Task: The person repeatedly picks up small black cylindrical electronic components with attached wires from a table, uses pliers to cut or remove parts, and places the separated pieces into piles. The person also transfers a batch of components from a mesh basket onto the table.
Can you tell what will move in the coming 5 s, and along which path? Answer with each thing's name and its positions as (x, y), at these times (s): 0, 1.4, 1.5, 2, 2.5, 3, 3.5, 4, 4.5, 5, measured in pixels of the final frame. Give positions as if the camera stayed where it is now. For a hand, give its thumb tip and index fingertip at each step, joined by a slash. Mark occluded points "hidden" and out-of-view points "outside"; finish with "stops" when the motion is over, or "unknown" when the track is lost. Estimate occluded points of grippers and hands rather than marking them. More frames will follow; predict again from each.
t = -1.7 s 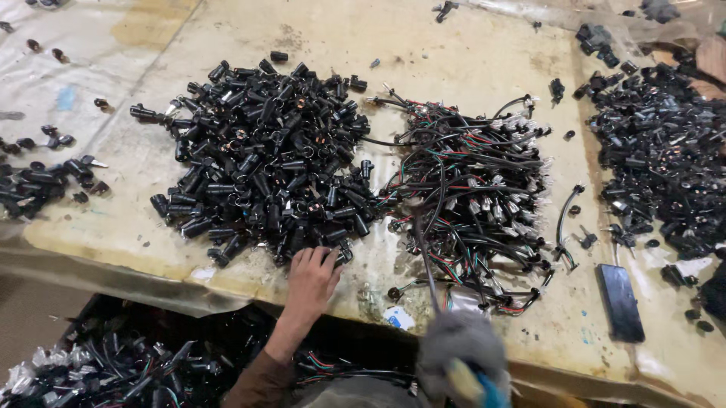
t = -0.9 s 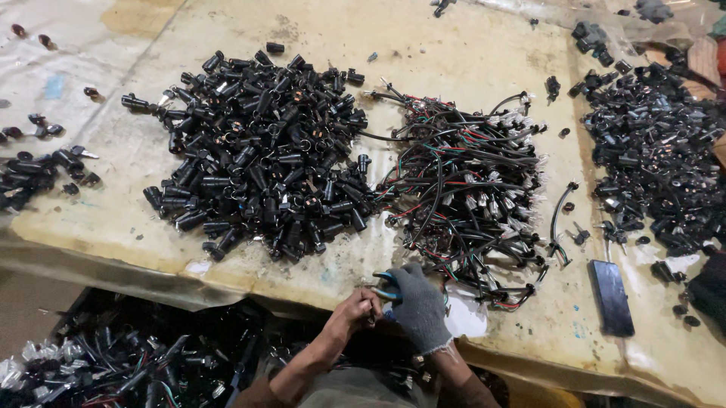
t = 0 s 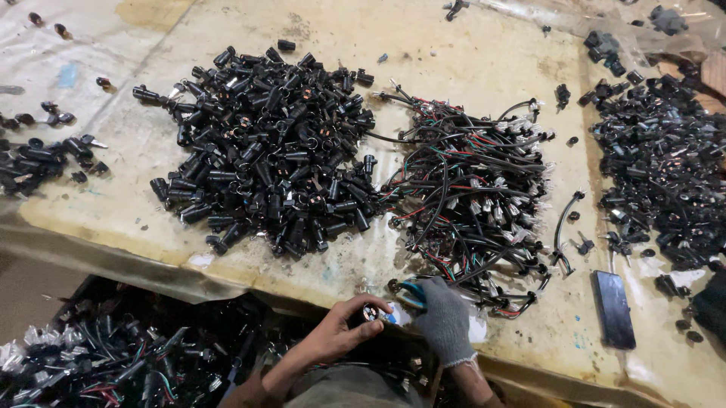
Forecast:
blue-handled pliers: (410, 295) (459, 345) (462, 345) (449, 332) (465, 272) (412, 290) (405, 292) (505, 285) (430, 323) (400, 365)
black cylindrical switch barrel: (370, 314) (385, 384) (385, 384) (368, 347) hidden hidden hidden hidden hidden hidden
black cylindrical switch barrel: hidden hidden hidden hidden hidden hidden (343, 241) (361, 288) (364, 330) (365, 377)
black-sleeved wire harness: (436, 383) (397, 322) (392, 321) (402, 299) (371, 377) hidden hidden hidden hidden hidden
black-sleeved wire harness: hidden hidden hidden hidden hidden hidden hidden hidden (416, 269) (380, 299)
left hand: (379, 327)/(385, 315) (393, 402)/(388, 377) (396, 403)/(386, 379) (378, 359)/(381, 337) (318, 382)/(336, 354) (336, 259)/(335, 239) (351, 250)/(343, 231) (362, 293)/(373, 282) (368, 318)/(375, 323) (374, 397)/(374, 379)
right hand: (409, 314)/(415, 291) (499, 349)/(450, 355) (493, 345)/(450, 360) (429, 314)/(433, 320) (454, 278)/(473, 274) (405, 286)/(411, 277) (403, 305)/(409, 280) (482, 269)/(483, 272) (403, 322)/(416, 314) (377, 378)/(378, 363)

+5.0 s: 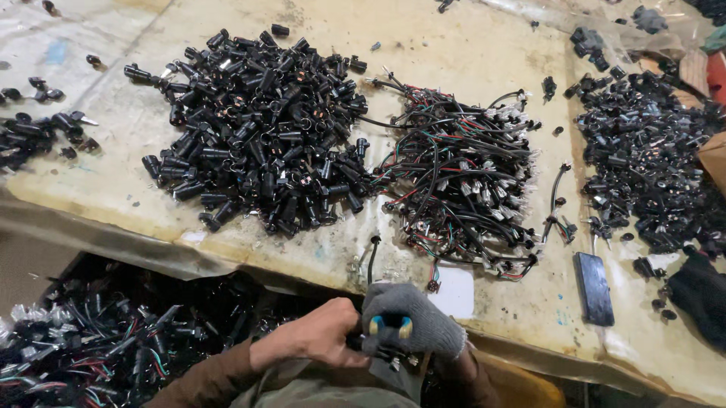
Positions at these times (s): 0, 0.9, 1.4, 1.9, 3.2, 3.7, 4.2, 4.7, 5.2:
blue-handled pliers: (389, 325) (434, 338) (448, 248) (420, 244) (384, 258) (382, 259) (389, 228) (368, 241) (421, 274)
black cylindrical switch barrel: hidden hidden hidden hidden (349, 207) (350, 255) (345, 293) (341, 287) (358, 298)
black-sleeved wire harness: (371, 266) (393, 281) (357, 348) hidden hidden hidden hidden hidden hidden
left hand: (362, 358)/(364, 342) (381, 368)/(388, 341) (309, 348)/(325, 336) (361, 246)/(369, 230) (359, 217)/(350, 199) (343, 261)/(345, 234) (332, 287)/(351, 298) (353, 309)/(350, 286) (375, 311)/(379, 296)
right hand: (367, 337)/(368, 323) (422, 330)/(401, 334) (439, 245)/(454, 244) (413, 246)/(429, 237) (373, 277)/(381, 254) (378, 264)/(384, 253) (381, 238)/(384, 237) (375, 256)/(375, 234) (388, 275)/(395, 269)

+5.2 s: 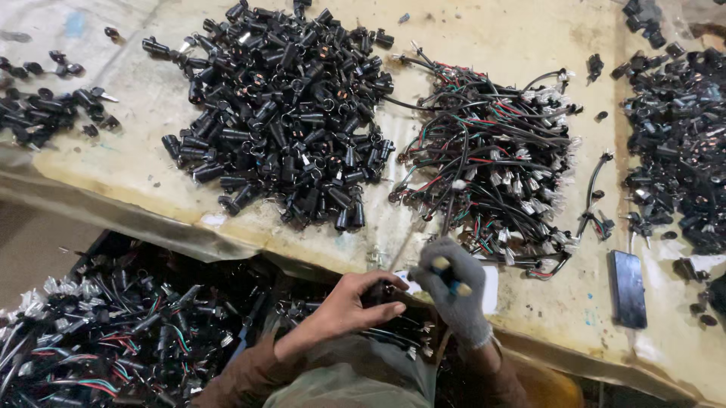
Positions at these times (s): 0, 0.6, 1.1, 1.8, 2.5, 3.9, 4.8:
blue-handled pliers: (449, 275) (413, 319) (414, 337) (474, 346) (439, 257) (409, 288) (412, 332)
black cylindrical switch barrel: (380, 295) (377, 325) (374, 343) (385, 363) hidden hidden hidden
black cylindrical switch barrel: hidden hidden hidden hidden hidden (366, 292) (374, 330)
black-sleeved wire harness: (448, 215) (379, 260) (373, 269) (378, 290) (376, 333) hidden hidden
black-sleeved wire harness: hidden hidden hidden hidden hidden (448, 225) (403, 244)
left hand: (397, 309)/(401, 293) (388, 343)/(388, 328) (387, 368)/(388, 352) (395, 385)/(404, 359) (320, 341)/(324, 324) (380, 303)/(376, 286) (396, 350)/(398, 332)
right hand: (414, 274)/(421, 268) (394, 328)/(397, 310) (390, 338)/(395, 325) (468, 354)/(441, 355) (442, 264)/(450, 250) (406, 294)/(397, 266) (395, 335)/(400, 313)

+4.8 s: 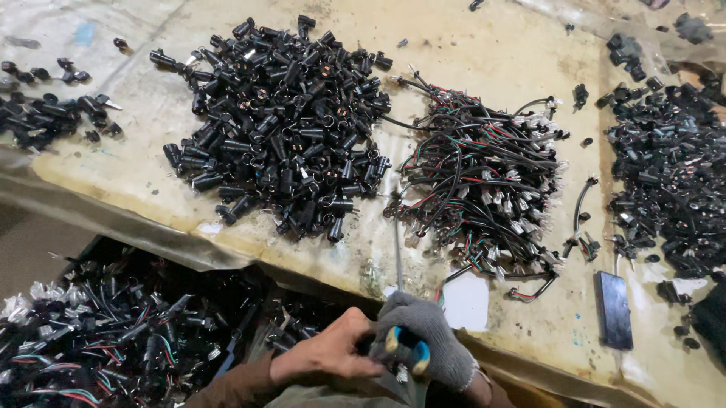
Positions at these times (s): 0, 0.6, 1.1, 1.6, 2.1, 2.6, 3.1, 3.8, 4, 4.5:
blue-handled pliers: (405, 347) (473, 342) (451, 342) (474, 262) (466, 236) (411, 269) (408, 269) (601, 331) (394, 346) (399, 326)
black cylindrical switch barrel: (366, 343) (379, 348) (383, 345) hidden hidden hidden hidden hidden hidden hidden
black cylindrical switch barrel: hidden hidden hidden hidden hidden hidden (347, 227) (351, 320) (361, 345) (359, 338)
black-sleeved wire harness: (398, 258) (406, 281) (421, 282) (377, 372) (369, 351) hidden hidden hidden hidden hidden
black-sleeved wire harness: hidden hidden hidden hidden hidden hidden hidden (505, 229) (393, 262) (404, 276)
left hand: (388, 365)/(390, 347) (390, 360)/(386, 345) (389, 356)/(392, 335) (343, 352)/(361, 339) (325, 351)/(334, 321) (354, 250)/(338, 230) (346, 231)/(340, 219) (366, 338)/(363, 322) (381, 366)/(379, 353) (373, 351)/(365, 334)
right hand: (387, 349)/(393, 327) (478, 359)/(443, 338) (433, 324)/(419, 335) (464, 264)/(479, 261) (452, 228)/(461, 219) (401, 271)/(407, 264) (406, 288)/(412, 264) (548, 326)/(553, 319) (373, 364)/(383, 343) (368, 336)/(383, 330)

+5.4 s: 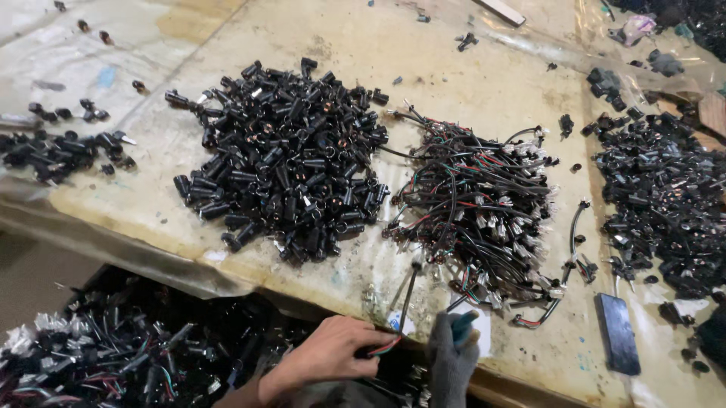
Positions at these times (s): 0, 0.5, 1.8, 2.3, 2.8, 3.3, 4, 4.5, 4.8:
blue-handled pliers: (463, 328) (450, 295) (640, 295) (406, 284) (399, 283) (417, 353) (462, 349) (412, 370) (465, 363)
black cylindrical switch barrel: hidden hidden hidden (372, 211) (362, 282) (373, 359) (391, 382) (374, 375) (380, 374)
black-sleeved wire harness: (406, 300) (354, 364) hidden hidden hidden hidden hidden hidden hidden
black-sleeved wire harness: hidden hidden hidden hidden hidden (398, 279) (384, 302) (371, 311) (381, 308)
left hand: (373, 361)/(392, 338) (308, 388)/(322, 363) (380, 208)/(372, 188) (372, 223)/(378, 204) (376, 297)/(373, 273) (386, 378)/(391, 358) (399, 399)/(396, 381) (383, 400)/(379, 392) (392, 390)/(386, 372)
right hand: (445, 310)/(445, 316) (433, 296)/(442, 281) (585, 256)/(606, 261) (403, 297)/(407, 278) (399, 292)/(403, 277) (399, 360)/(403, 345) (471, 367)/(445, 361) (388, 376)/(391, 362) (426, 369)/(427, 352)

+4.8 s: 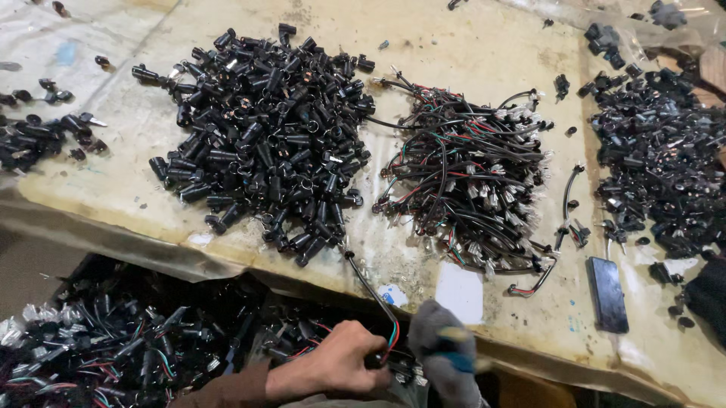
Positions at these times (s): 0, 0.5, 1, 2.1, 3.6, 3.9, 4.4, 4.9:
blue-handled pliers: (457, 350) (463, 363) (471, 270) (436, 300) (397, 319) (476, 339) (430, 336) (418, 232)
black cylindrical switch barrel: (374, 359) (378, 377) hidden hidden hidden hidden hidden hidden
black cylindrical switch barrel: hidden hidden hidden (327, 254) (356, 330) (377, 350) (374, 353) hidden
black-sleeved wire harness: (374, 294) (382, 302) (389, 377) hidden hidden hidden hidden hidden
black-sleeved wire harness: hidden hidden hidden (527, 249) (358, 262) (373, 277) (377, 276) (366, 344)
left hand: (386, 374)/(381, 357) (395, 392)/(394, 375) (327, 365)/(337, 350) (335, 261)/(328, 241) (369, 345)/(361, 327) (387, 364)/(380, 345) (392, 373)/(388, 355) (323, 370)/(328, 335)
right hand: (418, 358)/(418, 340) (442, 352)/(427, 351) (453, 260)/(468, 258) (433, 309)/(435, 286) (366, 316)/(378, 305) (480, 360)/(451, 339) (407, 333)/(402, 347) (425, 226)/(423, 218)

